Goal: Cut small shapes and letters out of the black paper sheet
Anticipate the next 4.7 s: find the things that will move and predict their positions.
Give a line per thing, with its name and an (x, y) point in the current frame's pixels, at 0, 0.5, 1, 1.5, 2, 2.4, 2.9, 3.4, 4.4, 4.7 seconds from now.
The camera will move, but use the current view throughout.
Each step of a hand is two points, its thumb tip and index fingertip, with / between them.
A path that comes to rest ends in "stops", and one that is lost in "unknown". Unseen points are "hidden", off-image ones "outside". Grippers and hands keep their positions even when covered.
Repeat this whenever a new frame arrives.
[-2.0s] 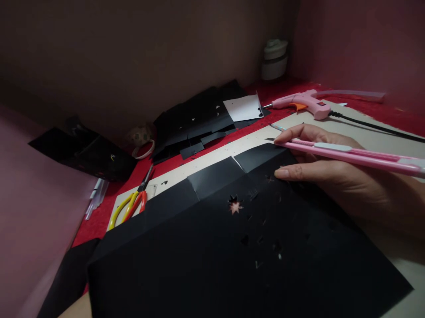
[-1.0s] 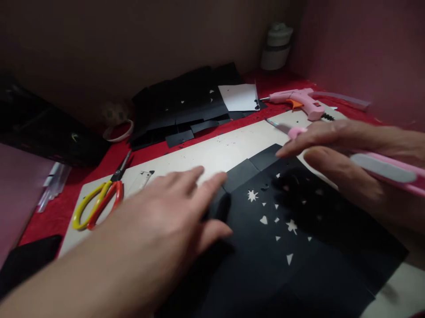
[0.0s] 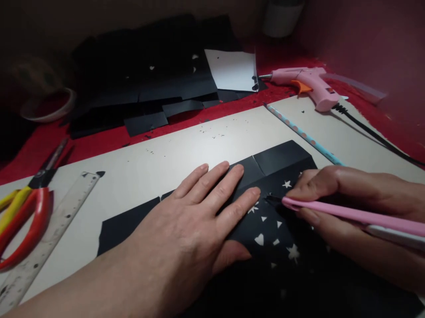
black paper sheet with cut-out shapes: (272, 256) (269, 257) (269, 256) (268, 255) (268, 256) (266, 255) (267, 255) (266, 255) (258, 257) (258, 257)
pink utility knife: (359, 217) (352, 218) (349, 216) (347, 218) (345, 215) (342, 212) (343, 210) (338, 211) (339, 196) (338, 196)
left hand: (257, 236)/(256, 191) (256, 234)/(255, 190) (255, 232)/(256, 190) (254, 232)/(257, 189) (253, 231)/(255, 190) (253, 230)/(257, 189) (250, 229)/(257, 189) (249, 235)/(257, 189) (243, 235)/(257, 189) (241, 235)/(255, 190)
right hand: (300, 201)/(298, 211) (295, 200)/(291, 215) (295, 199)/(292, 214) (292, 203)/(290, 221) (293, 199)/(289, 213) (290, 199)/(288, 209) (290, 200)/(289, 209) (289, 200)/(286, 208) (278, 203)/(282, 200) (277, 205)/(284, 203)

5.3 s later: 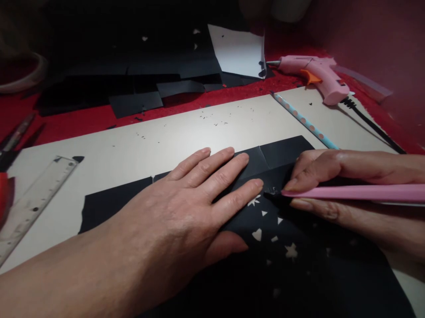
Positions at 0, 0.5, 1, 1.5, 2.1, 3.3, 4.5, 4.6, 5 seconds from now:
pink utility knife: (359, 193) (357, 193) (355, 193) (357, 193) (365, 175) (358, 186) stops
right hand: (289, 202)/(289, 200) (292, 200)/(294, 202) (290, 201)/(293, 199) (292, 202)/(293, 199) (296, 177)/(306, 186) (291, 188)/(300, 188) (292, 189)/(305, 190) unknown

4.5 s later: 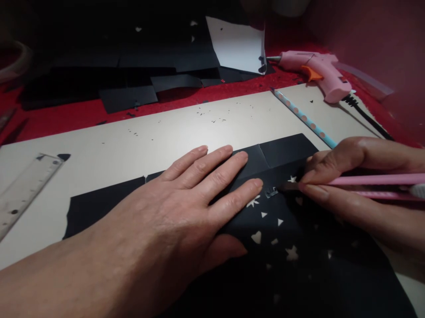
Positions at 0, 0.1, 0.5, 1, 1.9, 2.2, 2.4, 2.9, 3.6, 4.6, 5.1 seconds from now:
black paper sheet with cut-out shapes: (261, 256) (261, 256) (261, 256) (261, 257) (291, 288) (306, 295) (310, 296) (308, 294) stops
pink utility knife: (365, 185) (365, 186) (364, 189) (369, 187) (407, 173) (412, 160) (408, 151) (411, 141) (415, 142) (407, 152) (405, 152)
left hand: (243, 226)/(256, 183) (243, 224)/(256, 183) (239, 228)/(255, 184) (243, 226)/(257, 184) (261, 197)/(255, 188) (264, 184)/(264, 192) (260, 180)/(262, 193) (265, 182)/(266, 192) (259, 182)/(266, 192) (257, 191)/(258, 203) (253, 191)/(255, 203)

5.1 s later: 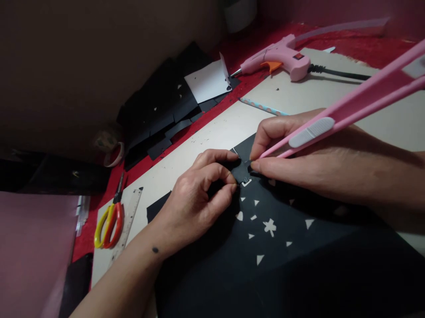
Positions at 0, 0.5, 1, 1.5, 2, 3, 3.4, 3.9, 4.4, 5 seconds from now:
black paper sheet with cut-out shapes: (266, 247) (265, 247) (266, 248) (264, 248) (257, 244) (253, 240) (252, 240) (253, 239) (252, 240) (246, 239)
pink utility knife: (340, 113) (339, 114) (340, 112) (338, 119) (321, 149) (306, 162) (307, 163) (306, 163) (307, 162) (301, 155)
tiny black letter cutout: hidden (243, 183) (245, 184) (190, 142) stops
left hand: (231, 184)/(235, 192) (238, 184)/(238, 186) (237, 183)/(240, 191) (184, 146)/(183, 153) (250, 182)/(251, 159) (260, 187)/(254, 153) (259, 186)/(253, 152) (260, 187)/(255, 153) (259, 187)/(254, 151) (253, 182)/(247, 165)
right hand: (261, 163)/(256, 164) (262, 163)/(257, 167) (257, 161)/(253, 165) (261, 163)/(262, 167) (264, 169)/(265, 176) (257, 172)/(263, 179) (262, 172)/(266, 180) (262, 173)/(266, 180) (262, 173)/(267, 179) (248, 179)/(266, 173)

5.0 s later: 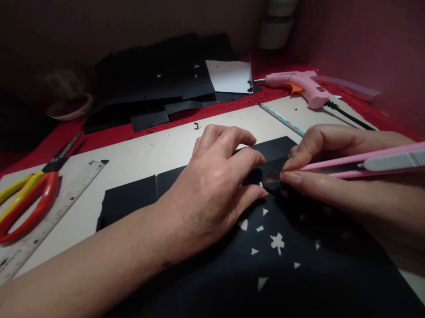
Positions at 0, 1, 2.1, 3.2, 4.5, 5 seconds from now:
pink utility knife: (355, 164) (358, 161) (338, 179) (345, 174) (327, 190) (327, 191)
left hand: (265, 187)/(260, 168) (233, 148)/(237, 149) (239, 164)/(241, 156) (261, 213)/(239, 169) (268, 215)/(243, 167) (261, 216)/(244, 163)
right hand: (273, 180)/(292, 179) (274, 177)/(287, 171) (270, 175)/(275, 184) (259, 183)/(275, 184) (261, 182)/(275, 189) (259, 185)/(277, 194)

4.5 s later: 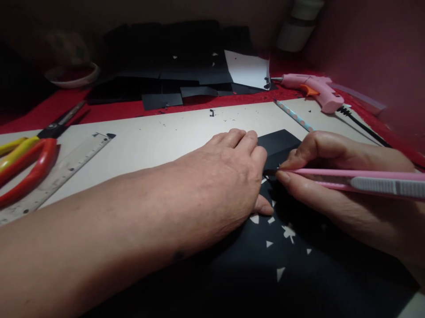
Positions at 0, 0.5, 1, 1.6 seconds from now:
right hand: (280, 172)/(293, 180) (276, 175)/(293, 186) (269, 173)/(278, 167) (275, 181)/(279, 170)

